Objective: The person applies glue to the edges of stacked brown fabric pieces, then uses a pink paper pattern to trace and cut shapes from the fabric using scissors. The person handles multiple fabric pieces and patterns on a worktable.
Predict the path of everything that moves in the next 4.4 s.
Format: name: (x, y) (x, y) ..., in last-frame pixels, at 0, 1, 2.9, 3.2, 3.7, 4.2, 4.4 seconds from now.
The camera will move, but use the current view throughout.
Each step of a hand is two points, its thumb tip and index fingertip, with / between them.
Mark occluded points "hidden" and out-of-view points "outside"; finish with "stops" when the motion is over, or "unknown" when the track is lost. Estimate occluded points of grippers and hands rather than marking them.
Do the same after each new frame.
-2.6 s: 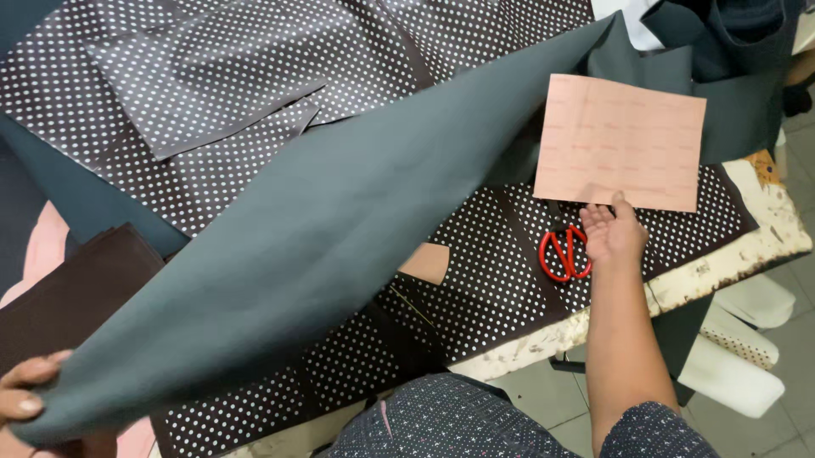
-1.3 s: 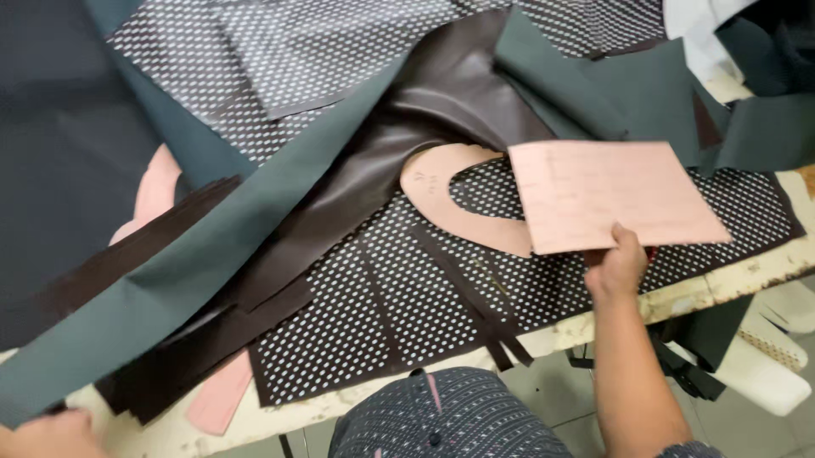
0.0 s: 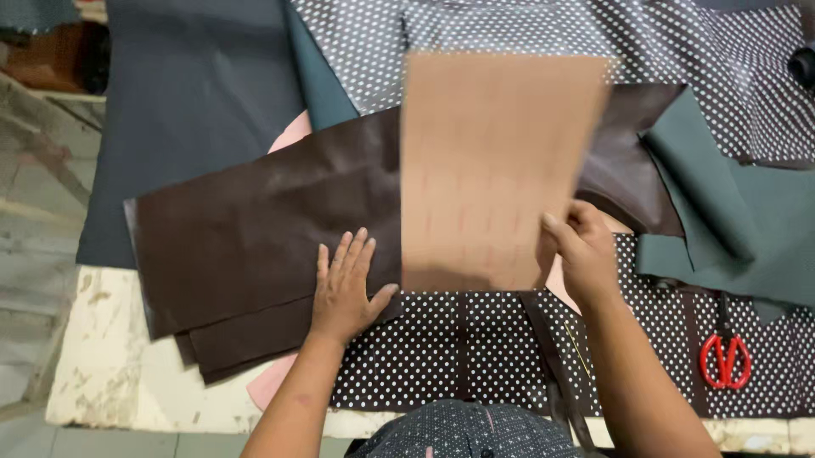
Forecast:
pink rectangular paper pattern: (497, 172) (436, 185) (702, 355) (716, 359) stops
wide brown leather sheet with green backing: (369, 197) (369, 197) hidden (319, 161) stops
long brown leather strip with green backing: (764, 235) (764, 235) (764, 235) (764, 235) (764, 235) (721, 206) (718, 232)
left hand: (395, 288)/(372, 240) (389, 283)/(387, 258) unknown
right hand: (550, 220)/(550, 209) (487, 188)/(499, 179) (708, 399)/(751, 417) (657, 324)/(669, 312) (711, 288)/(742, 281) (742, 217)/(757, 210) (606, 261)/(612, 256)

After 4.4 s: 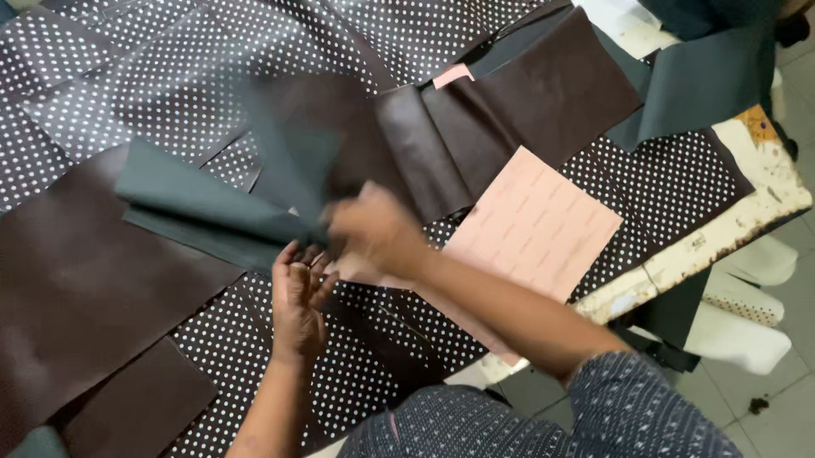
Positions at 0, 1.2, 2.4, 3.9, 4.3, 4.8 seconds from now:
pink rectangular paper pattern: (522, 248) (522, 248) (522, 248) (532, 273) (397, 245) (338, 271)
long brown leather strip with green backing: (433, 146) (374, 257) (418, 163) (314, 229) (268, 222) (305, 206)
left hand: (295, 268)/(298, 248) (139, 422)/(93, 449) (353, 334)/(318, 303) (160, 372)/(127, 372) (138, 335)/(128, 325) (113, 370)/(121, 353)
right hand: (342, 238)/(339, 233) (553, 109)/(577, 90) unknown

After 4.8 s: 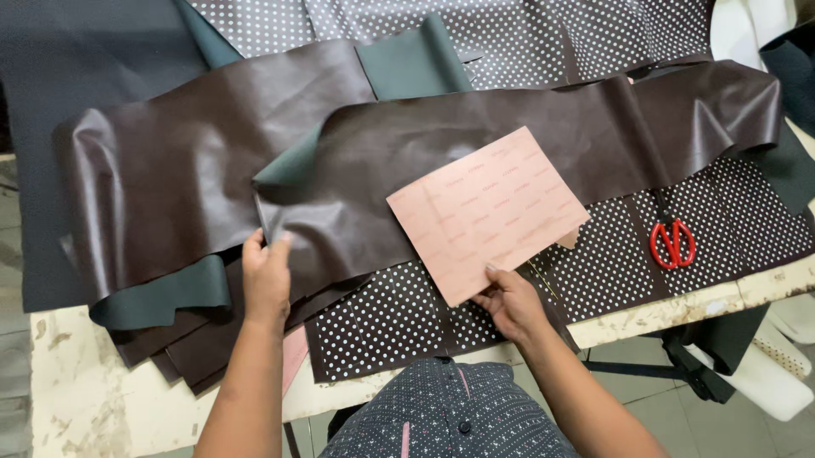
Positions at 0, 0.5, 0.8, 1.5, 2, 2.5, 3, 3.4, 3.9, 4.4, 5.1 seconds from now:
pink rectangular paper pattern: (488, 214) (387, 189) (361, 186) (377, 170) (333, 187) (325, 183) (331, 192) stops
long brown leather strip with green backing: (535, 134) (516, 150) (502, 157) (499, 155) (492, 156) (491, 159) (495, 157) (492, 157) (488, 156) (490, 158) (502, 157)
left hand: (279, 235)/(280, 225) (288, 241)/(295, 230) (295, 244)/(297, 235) (287, 243)/(294, 238) (288, 246)/(289, 236) (284, 245)/(293, 236) (284, 246)/(292, 236) (283, 250)/(294, 244) (294, 258)/(295, 246) (295, 259)/(291, 247) (302, 262)/(298, 246)
right hand: (492, 266)/(480, 265) (386, 245)/(375, 255) (351, 245)/(341, 261) (440, 203)/(438, 196) (406, 215)/(406, 209) (395, 215)/(404, 207) (396, 230)/(405, 193) (403, 228)/(407, 193) (399, 229)/(406, 193) (422, 233)/(423, 210) (403, 274)/(404, 222)

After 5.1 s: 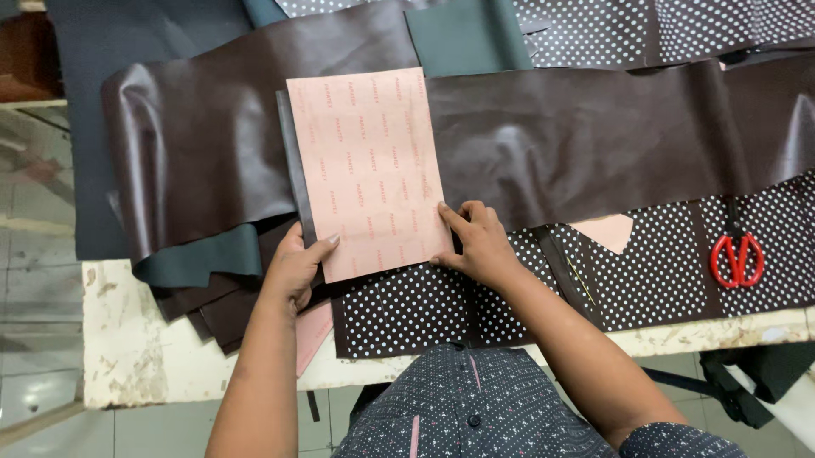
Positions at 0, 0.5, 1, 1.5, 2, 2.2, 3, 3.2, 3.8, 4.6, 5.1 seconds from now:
pink rectangular paper pattern: (369, 173) (370, 172) (360, 169) (368, 167) (373, 169) (375, 170) (383, 174) (386, 173) (377, 171) (372, 176) (363, 177)
red-handled scissors: (735, 246) (735, 246) (735, 246) (738, 238) (726, 256) (731, 287) (463, 194) (471, 195) (455, 187) (445, 187) (510, 318)
left hand: (335, 238)/(332, 220) (338, 241)/(332, 231) (333, 239)/(328, 222) (319, 237)/(329, 232) (329, 238)/(333, 234) (329, 254)/(334, 251) (323, 257)/(335, 250) (318, 258)/(337, 251) (343, 258)/(353, 251) (373, 256)/(373, 247) (361, 260)/(356, 251)
right hand: (435, 261)/(442, 206) (434, 260)/(445, 210) (597, 298)/(614, 283) (717, 247)/(735, 241) (710, 268)/(747, 269) (687, 293)/(710, 300) (445, 214)/(467, 208) (452, 215)/(473, 214) (437, 207)/(458, 203) (431, 209)/(454, 204) (493, 322)/(498, 317)

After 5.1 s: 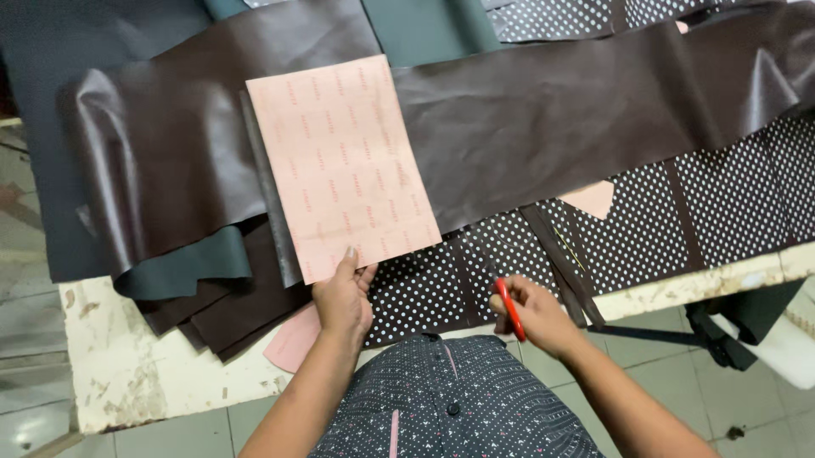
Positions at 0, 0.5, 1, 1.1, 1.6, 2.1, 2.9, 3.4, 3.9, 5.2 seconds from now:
red-handled scissors: (504, 293) (465, 284) (518, 312) (565, 269) (622, 221) stops
thin gold marking pen: (569, 249) (569, 249) (569, 249) (569, 249) hidden hidden hidden (447, 194) (434, 198) (434, 203)
left hand: (351, 252)/(345, 243) (343, 251)/(336, 242) (333, 265)/(344, 273) (345, 274)/(355, 284) (409, 199)/(393, 157) (414, 200)/(397, 158) (398, 178)/(390, 134) (402, 166)/(388, 121) (400, 161)/(387, 118) (399, 162)/(385, 115)
right hand: (488, 299)/(492, 293) (462, 281)/(447, 300) (507, 312)/(517, 296) (548, 282)/(569, 264) (589, 248)/(599, 234) (567, 252)/(580, 234) (418, 239)/(421, 204) (440, 217)/(439, 189) (437, 220)/(431, 192) (435, 254)/(428, 196)

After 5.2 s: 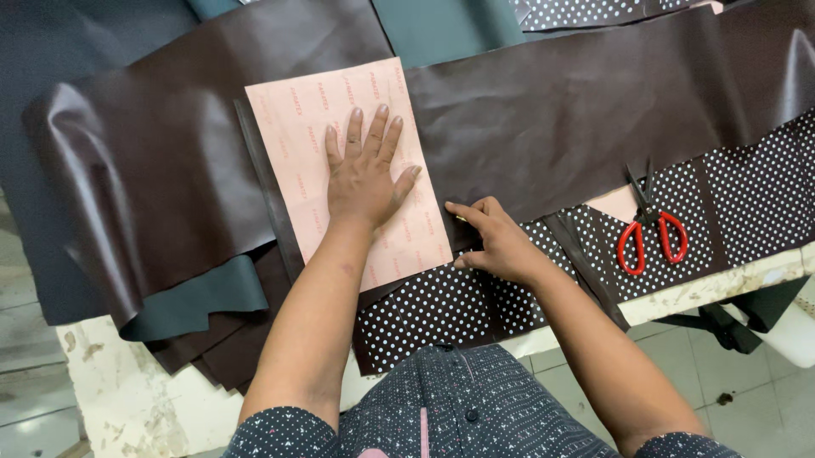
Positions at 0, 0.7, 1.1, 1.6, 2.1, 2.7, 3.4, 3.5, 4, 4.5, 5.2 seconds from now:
thin gold marking pen: (460, 219) (461, 218) (461, 219) (484, 143) (474, 138) (481, 219) (481, 219) (482, 218) (483, 217) (476, 218) (472, 218)
right hand: (459, 268)/(449, 205) (456, 267)/(449, 206) (457, 262)/(454, 210) (481, 137)/(467, 137) (475, 119)/(459, 137) (480, 222)/(480, 206) (479, 221)/(483, 209) (480, 221)/(483, 209) (480, 222)/(483, 207) (477, 225)/(478, 204) (474, 225)/(474, 205)

